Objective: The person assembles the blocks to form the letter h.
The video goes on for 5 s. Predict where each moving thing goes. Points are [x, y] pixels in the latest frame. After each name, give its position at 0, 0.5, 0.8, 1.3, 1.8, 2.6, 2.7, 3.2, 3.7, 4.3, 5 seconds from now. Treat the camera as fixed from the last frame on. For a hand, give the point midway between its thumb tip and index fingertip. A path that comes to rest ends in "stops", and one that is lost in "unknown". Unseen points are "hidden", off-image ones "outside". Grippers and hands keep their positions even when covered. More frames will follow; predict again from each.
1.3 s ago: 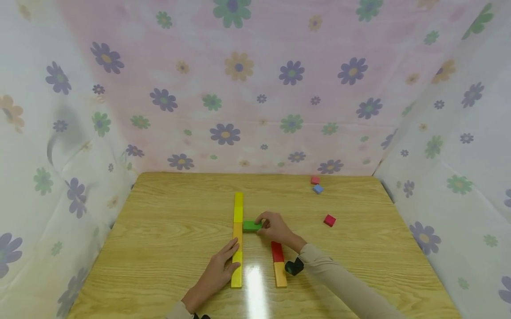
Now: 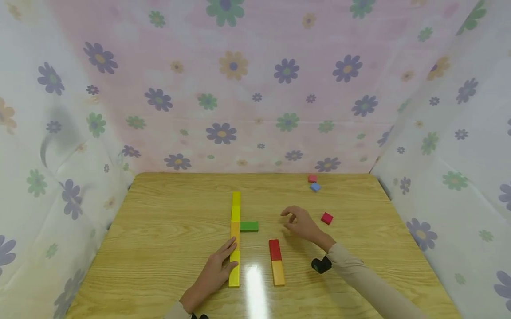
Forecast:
crimson square block: [327, 218] [327, 218] [327, 218] [327, 218] [321, 217] [298, 219] [296, 219] [283, 223] [277, 224] [268, 227] [263, 226]
right hand: [288, 221] [312, 216] [324, 217] [331, 217] [324, 218] [301, 221] [298, 222] [285, 225] [279, 226] [270, 229] [265, 229]

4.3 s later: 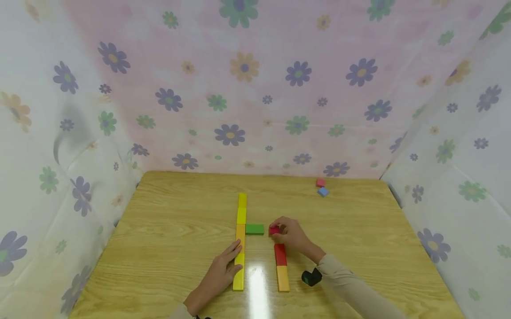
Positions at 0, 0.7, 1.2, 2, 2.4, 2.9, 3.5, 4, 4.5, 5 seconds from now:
light blue square block: [323, 191] [323, 191] [323, 191] [323, 191] [323, 191] [323, 191] [324, 192] [323, 195] [321, 203] [315, 208]
right hand: [276, 233] [271, 232] [273, 231] [297, 217] [310, 211] [322, 202] [328, 193] [328, 196] [326, 204] [321, 211]

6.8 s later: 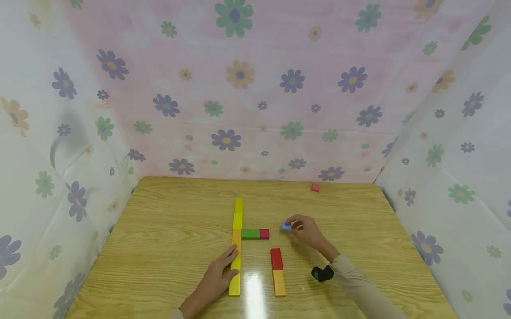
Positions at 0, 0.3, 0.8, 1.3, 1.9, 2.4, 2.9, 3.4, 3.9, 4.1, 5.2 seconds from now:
light blue square block: [286, 226] [282, 229] [278, 233] stops
right hand: [292, 229] [289, 232] [283, 235] [280, 236] [280, 237] [284, 231] [298, 216] [308, 206] [316, 195] stops

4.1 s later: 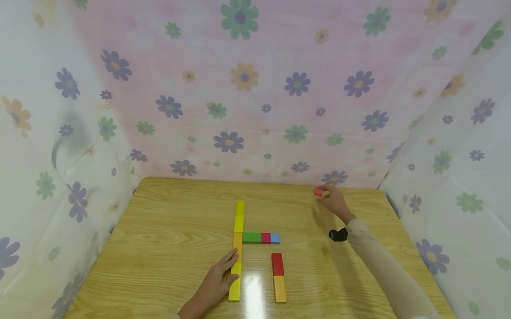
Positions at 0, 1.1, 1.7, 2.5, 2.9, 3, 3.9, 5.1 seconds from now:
pink square block: [319, 191] [317, 193] [316, 196] [316, 200] [313, 206] [311, 208] [300, 223] [281, 243]
right hand: [322, 194] [322, 197] [320, 199] [321, 201] [319, 208] [317, 209] [305, 225] [286, 245]

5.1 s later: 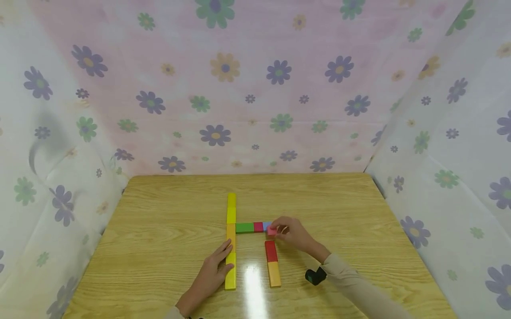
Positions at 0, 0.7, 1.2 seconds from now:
right hand: [277, 233] [274, 241] [275, 256]

